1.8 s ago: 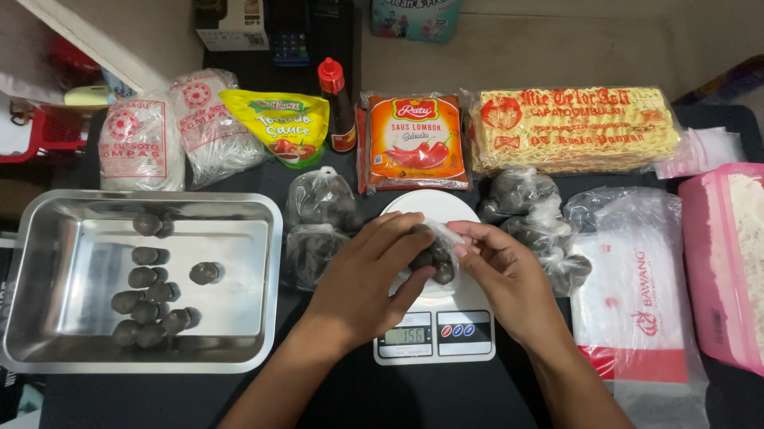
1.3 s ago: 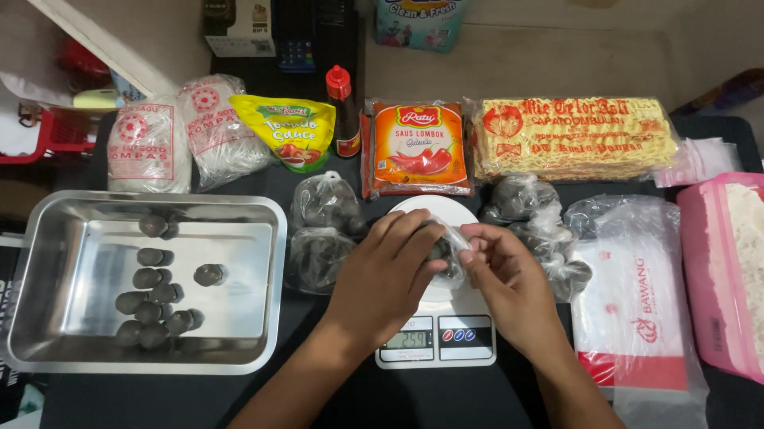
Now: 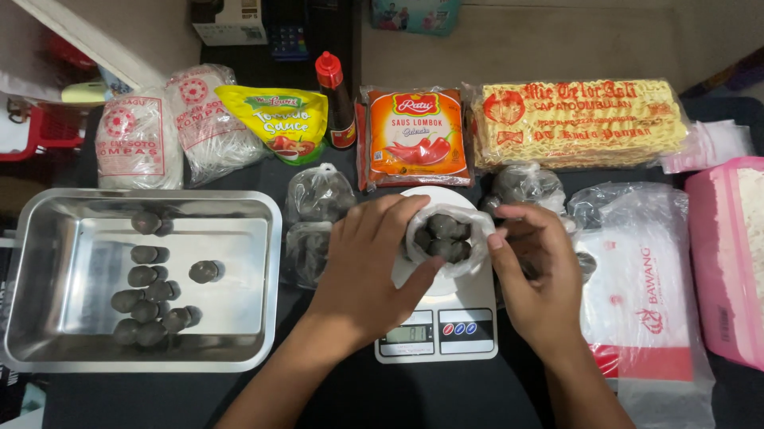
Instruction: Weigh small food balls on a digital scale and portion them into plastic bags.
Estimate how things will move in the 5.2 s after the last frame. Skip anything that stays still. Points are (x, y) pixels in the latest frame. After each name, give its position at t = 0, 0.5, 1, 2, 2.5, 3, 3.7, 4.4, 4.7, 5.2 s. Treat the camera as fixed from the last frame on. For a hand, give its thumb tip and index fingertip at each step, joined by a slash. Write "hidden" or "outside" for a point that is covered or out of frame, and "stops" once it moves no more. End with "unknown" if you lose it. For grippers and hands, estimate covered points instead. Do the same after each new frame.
clear plastic bag of dark balls: (448, 240) (446, 242) (446, 242) (446, 242) (449, 240) (479, 241) (474, 243) (456, 240) (454, 239) (445, 246)
dark food ball: (202, 272) (202, 272) (220, 271) (373, 250) (405, 247) hidden hidden hidden hidden hidden
left hand: (438, 263)/(425, 203) (383, 245)/(377, 204) (226, 289)/(219, 258) (352, 246)/(376, 235) (409, 253)/(419, 232) (475, 238)/(480, 218) (476, 229)/(481, 227) (447, 266)/(466, 237) (439, 254)/(453, 221) (373, 277)/(386, 247)
right hand: (494, 238)/(502, 212) (503, 236)/(504, 216) (509, 234)/(509, 218) (511, 229)/(502, 221) (498, 240)/(496, 225) (505, 235)/(501, 221) (506, 239)/(497, 235) (495, 246)/(490, 228) (492, 244)/(492, 227) (495, 239)/(496, 221)

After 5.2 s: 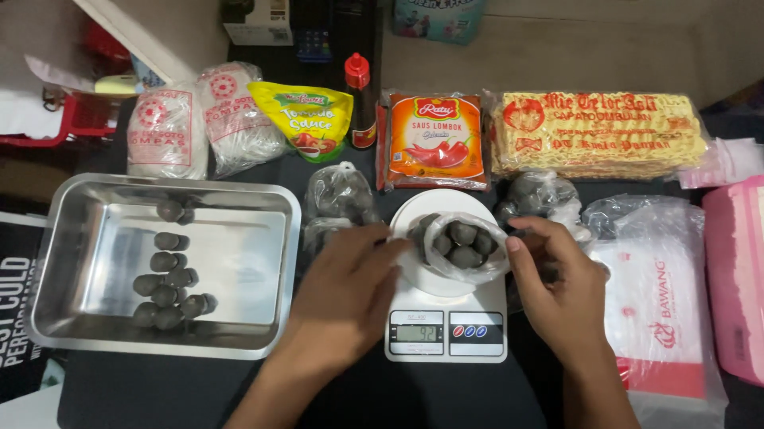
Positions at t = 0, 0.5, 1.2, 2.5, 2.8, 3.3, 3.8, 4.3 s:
dark food ball: (192, 306) (195, 304) (386, 257) hidden hidden hidden hidden hidden
left hand: (392, 272)/(407, 243) (199, 308)/(183, 286) (379, 270)/(380, 243) (487, 285)/(511, 252) (492, 294)/(503, 259) (461, 247)/(450, 192) (486, 264)/(487, 216) (430, 237)/(439, 210)
right hand: (513, 241)/(514, 224) (530, 240)/(525, 232) (510, 260)/(523, 249) (512, 261)/(520, 239) (514, 260)/(528, 242) (507, 251)/(507, 226) (507, 253)/(509, 230) (505, 249)/(501, 229)

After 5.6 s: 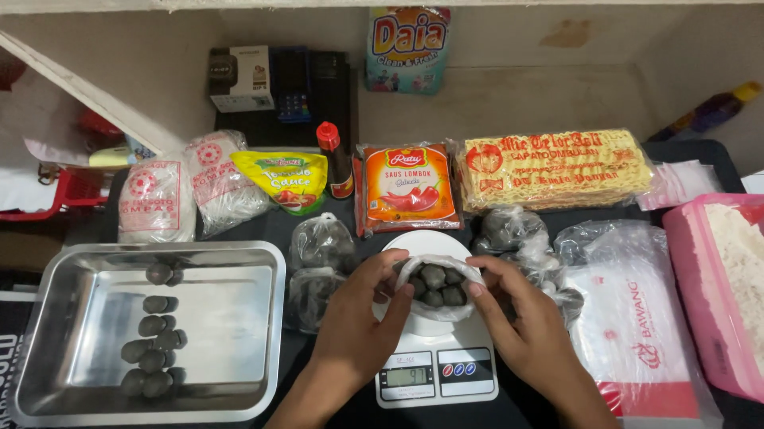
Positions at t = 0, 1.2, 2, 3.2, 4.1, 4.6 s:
dark food ball: (152, 360) hidden (372, 287) hidden hidden hidden
left hand: (407, 289)/(409, 258) (174, 366)/(151, 347) (368, 305)/(372, 272) (421, 277)/(434, 250) (420, 275)/(428, 246) (324, 301)/(330, 272)
right hand: (473, 291)/(468, 265) (485, 292)/(474, 266) (473, 288)/(467, 264) (468, 275)/(459, 268) (461, 283)/(456, 264) (466, 281)/(465, 258)

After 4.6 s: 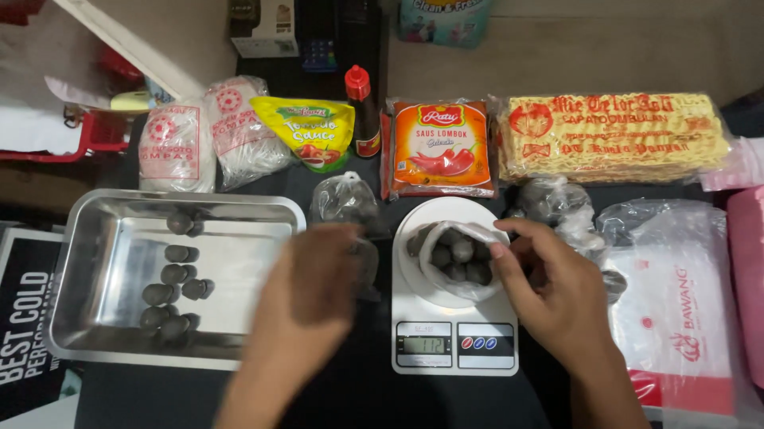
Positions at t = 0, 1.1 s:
dark food ball: (173, 328) (220, 241)
left hand: (346, 263)/(353, 233) (217, 250)/(208, 230)

